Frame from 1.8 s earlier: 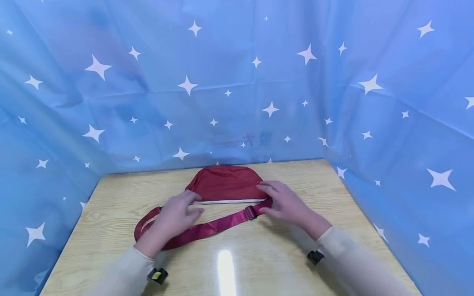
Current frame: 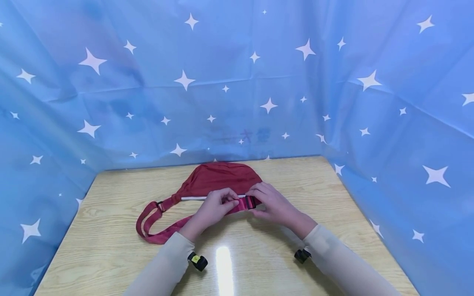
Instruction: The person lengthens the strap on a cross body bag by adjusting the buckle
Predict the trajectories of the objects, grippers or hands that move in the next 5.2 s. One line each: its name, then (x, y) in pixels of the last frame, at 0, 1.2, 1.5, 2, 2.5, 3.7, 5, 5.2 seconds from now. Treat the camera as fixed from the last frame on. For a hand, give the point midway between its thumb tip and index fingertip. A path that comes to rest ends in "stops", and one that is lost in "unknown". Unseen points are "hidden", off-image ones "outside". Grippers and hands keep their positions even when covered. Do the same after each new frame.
right hand: (254, 204) (251, 202) (252, 202) (249, 204) (250, 203) (249, 203) (245, 206) (244, 206)

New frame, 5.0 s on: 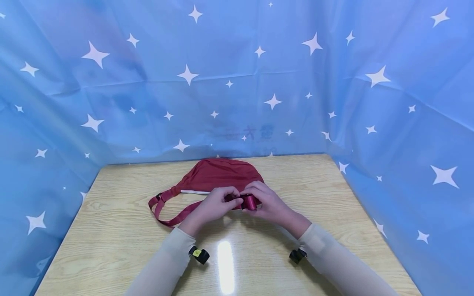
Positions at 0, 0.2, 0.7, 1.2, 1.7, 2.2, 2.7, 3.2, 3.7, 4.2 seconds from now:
right hand: (248, 204) (247, 204) (250, 202) (251, 202) (242, 200) (249, 196) (241, 201) (242, 198) (248, 193) (230, 201)

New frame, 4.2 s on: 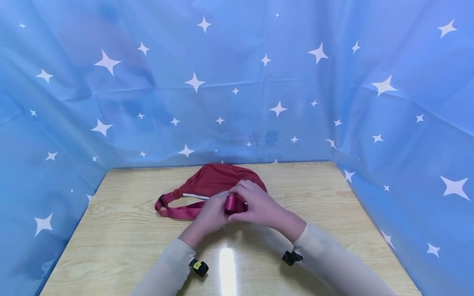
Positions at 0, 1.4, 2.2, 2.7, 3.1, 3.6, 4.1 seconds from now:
right hand: (235, 207) (250, 197) (255, 206) (265, 205) (275, 204) (264, 205) (251, 204)

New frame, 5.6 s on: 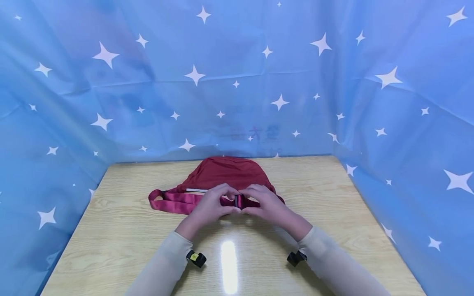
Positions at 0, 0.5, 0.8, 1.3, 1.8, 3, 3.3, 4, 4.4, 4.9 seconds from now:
left hand: (245, 203) (240, 203) (238, 203) (241, 203) (244, 201) (244, 199) (238, 201) (243, 201) (243, 198) (233, 201)

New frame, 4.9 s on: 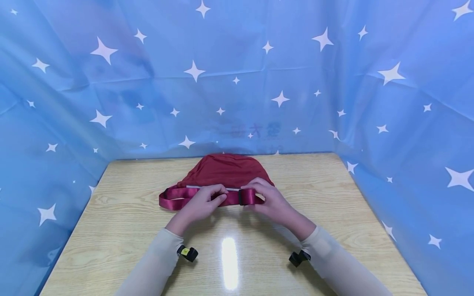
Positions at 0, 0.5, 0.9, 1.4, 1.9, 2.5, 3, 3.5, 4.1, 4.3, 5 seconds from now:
left hand: (233, 198) (243, 198) (246, 198) (248, 200) (248, 199) (247, 200) (245, 201) (246, 201) (246, 201) (244, 200) (241, 200)
right hand: (249, 198) (247, 201) (248, 200) (250, 200) (250, 199) (242, 197) (254, 188) (250, 190) (250, 193) (258, 187) (263, 184)

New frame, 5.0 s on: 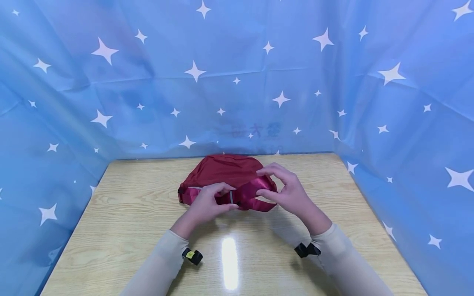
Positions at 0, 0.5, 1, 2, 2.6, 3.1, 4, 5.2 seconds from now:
right hand: (263, 184) (246, 200) (252, 194) (266, 204) (277, 200) (285, 200) (265, 204) (254, 199)

